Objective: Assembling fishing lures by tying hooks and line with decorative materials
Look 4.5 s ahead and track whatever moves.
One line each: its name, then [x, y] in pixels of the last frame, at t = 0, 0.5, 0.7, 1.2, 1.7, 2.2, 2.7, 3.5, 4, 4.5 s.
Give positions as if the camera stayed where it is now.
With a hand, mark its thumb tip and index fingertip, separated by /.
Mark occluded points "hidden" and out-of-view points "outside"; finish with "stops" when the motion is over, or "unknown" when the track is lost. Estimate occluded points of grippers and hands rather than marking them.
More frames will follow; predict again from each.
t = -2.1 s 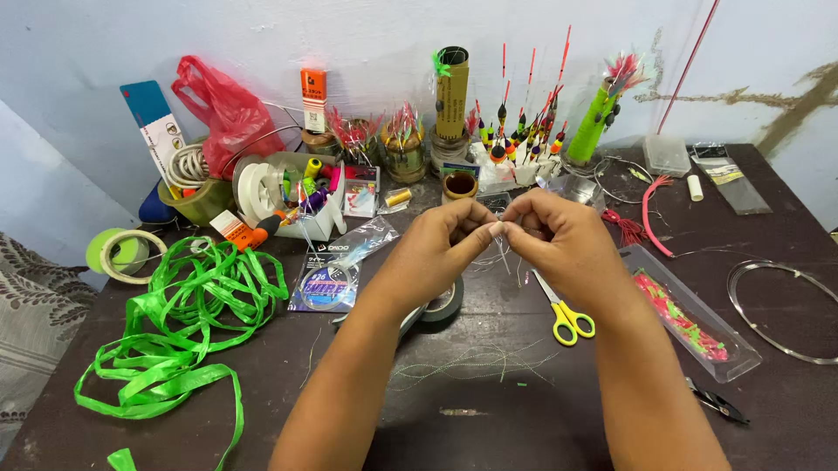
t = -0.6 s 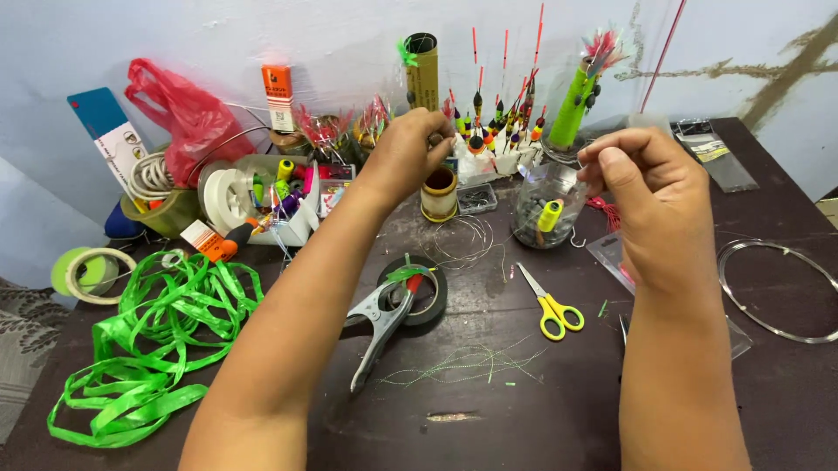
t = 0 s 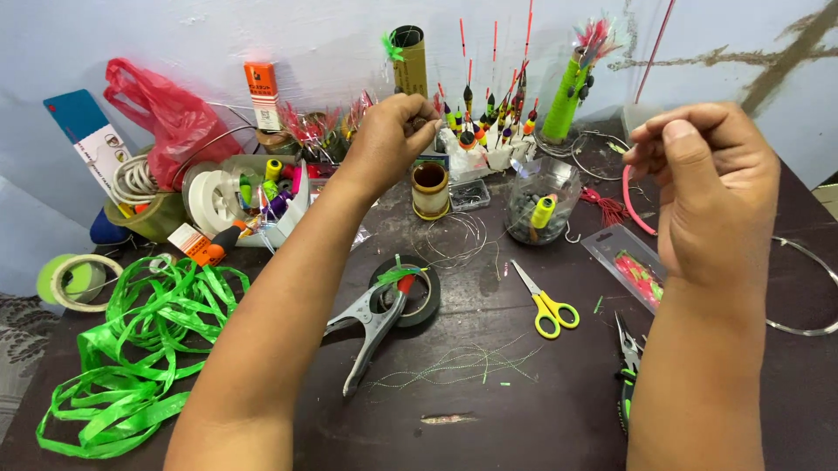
clear fishing line rig with hook: [623, 162] [674, 166] [678, 166] [687, 164] [670, 162] [664, 158] [660, 160] [655, 156] [640, 160] [634, 159]
left hand: [440, 125]/[430, 128] [510, 97]/[505, 104] [565, 90]/[559, 96] [560, 147]/[557, 151] [560, 148]/[559, 151] [549, 160]/[544, 165] [552, 170]/[552, 169] [531, 128]/[511, 147] [524, 163]/[511, 173] [515, 155]/[498, 164]
right hand: [672, 127]/[661, 129] [741, 117]/[733, 120] [747, 114]/[733, 117] [754, 109]/[733, 117] [726, 110]/[705, 118] [724, 106]/[701, 117] [719, 104]/[697, 117] [707, 106]/[684, 120] [685, 108]/[666, 126] [672, 114]/[654, 127]

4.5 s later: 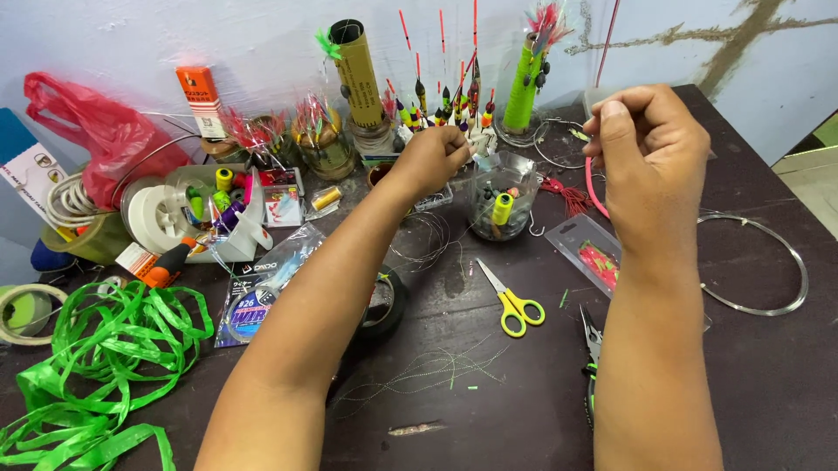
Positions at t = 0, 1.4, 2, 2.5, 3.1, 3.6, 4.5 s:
clear fishing line rig with hook: [585, 150] [501, 154] [475, 115] [368, 25] [317, 20] [325, 29] outside
left hand: [472, 149]/[455, 159] [487, 128]/[488, 140] [330, 194]/[332, 144] [212, 140]/[230, 117] outside outside outside/[319, 12]
right hand: [613, 104]/[596, 119] [502, 163]/[498, 156] [468, 89]/[470, 79] outside outside outside unknown

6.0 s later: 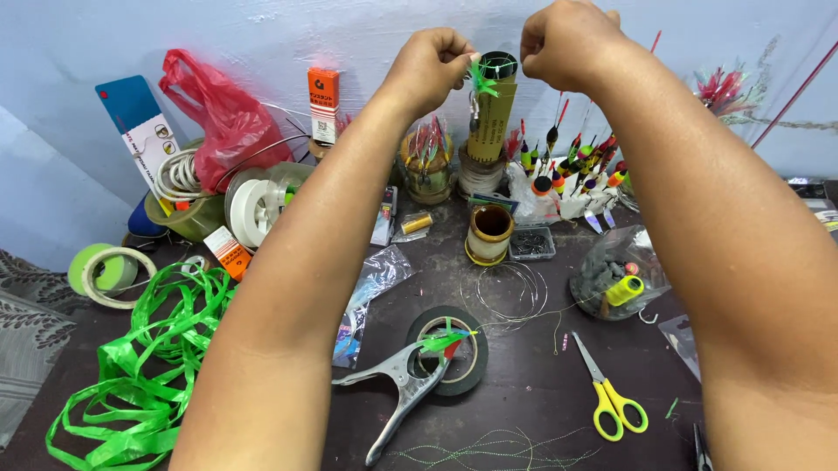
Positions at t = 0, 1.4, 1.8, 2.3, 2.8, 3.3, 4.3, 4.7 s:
bunch of thin green threads: [498, 453] [498, 453] [498, 453] [498, 453] [498, 453] outside outside outside
left hand: [477, 56]/[474, 63] [337, 61]/[359, 43] [470, 386]/[474, 353] [489, 466]/[494, 411] [493, 440]/[492, 442] [494, 429]/[496, 441] [504, 468]/[499, 458] outside/[514, 462]
right hand: [535, 62]/[529, 66] [707, 12]/[704, 31] [654, 275]/[639, 258] [592, 435]/[588, 426] outside/[568, 466] [613, 468]/[606, 452] outside/[526, 469] outside

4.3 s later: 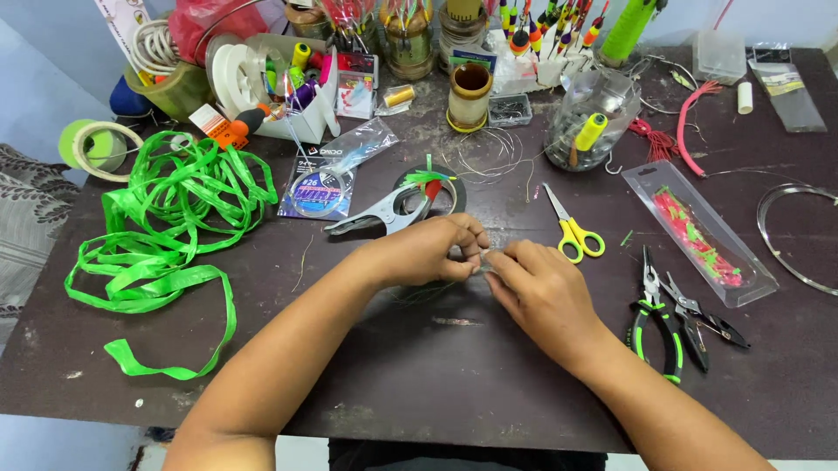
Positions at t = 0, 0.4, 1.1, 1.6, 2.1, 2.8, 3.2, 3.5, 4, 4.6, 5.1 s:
bunch of thin green threads: [482, 262] [484, 263] [484, 170] [477, 145] [534, 150] [502, 143] [504, 139] [490, 143] [499, 142] [503, 153] [521, 159]
left hand: [473, 270]/[470, 267] [480, 267]/[481, 264] [488, 167]/[484, 183] [467, 142]/[466, 165] [521, 249]/[527, 242] [500, 154]/[508, 137] [502, 144]/[499, 162] [495, 145]/[488, 148] [499, 149]/[494, 148] [494, 152]/[497, 178] [505, 172]/[526, 190]
right hand: [490, 273]/[490, 261] [489, 268]/[494, 265] [490, 171]/[498, 181] [473, 146]/[476, 146] [535, 114]/[545, 117] [510, 152]/[519, 153] [504, 147]/[510, 150] [522, 167]/[522, 96] [511, 160]/[496, 154] [508, 163]/[500, 165] [530, 144]/[534, 148]

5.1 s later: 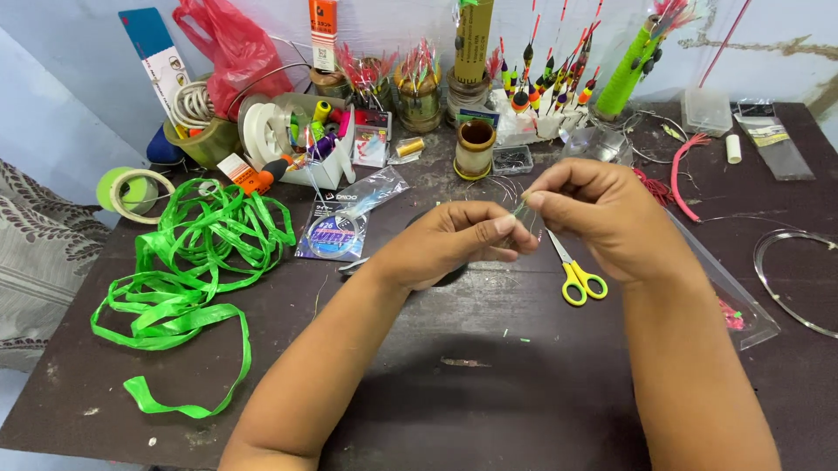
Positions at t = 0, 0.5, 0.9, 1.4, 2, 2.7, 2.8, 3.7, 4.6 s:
bunch of thin green threads: [521, 215] [536, 205] [543, 203] [547, 202] [549, 200] [552, 197] [552, 197] [553, 193] [522, 206]
left hand: [508, 225]/[527, 240] [506, 230]/[525, 253] [502, 228]/[519, 254] [501, 232]/[516, 255] [502, 233]/[515, 255] [501, 228]/[509, 253] [501, 226]/[509, 252] [478, 268]/[485, 264] [526, 271]/[541, 209]
right hand: [529, 199]/[533, 203] [568, 173]/[579, 180] [586, 167]/[594, 171] [598, 163]/[607, 166] [602, 160]/[612, 161] [605, 156]/[621, 156] [602, 155]/[621, 158] [588, 160]/[601, 165] [541, 185]/[552, 187]

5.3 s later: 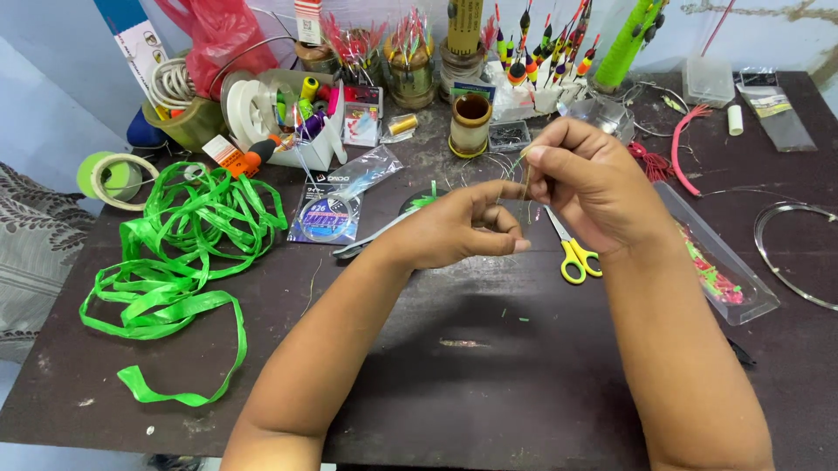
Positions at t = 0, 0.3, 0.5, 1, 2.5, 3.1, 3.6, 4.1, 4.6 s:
bunch of thin green threads: [525, 186] [524, 187] [524, 188] [520, 184] [544, 164] [551, 165] [550, 163] [546, 162] [542, 163]
left hand: [524, 248]/[541, 199] [523, 255]/[540, 202] [523, 259]/[539, 208] [477, 186]/[481, 127] [502, 187]/[507, 216] [504, 191]/[510, 224] [502, 191]/[506, 221] [498, 191]/[499, 218] [495, 190]/[494, 219]
right hand: [531, 155]/[543, 156] [527, 153]/[531, 152] [526, 154]/[530, 153] [522, 165]/[527, 162] [582, 131]/[595, 131] [600, 121]/[611, 124] [599, 121]/[617, 125] [592, 121]/[614, 126] [589, 123]/[611, 125]

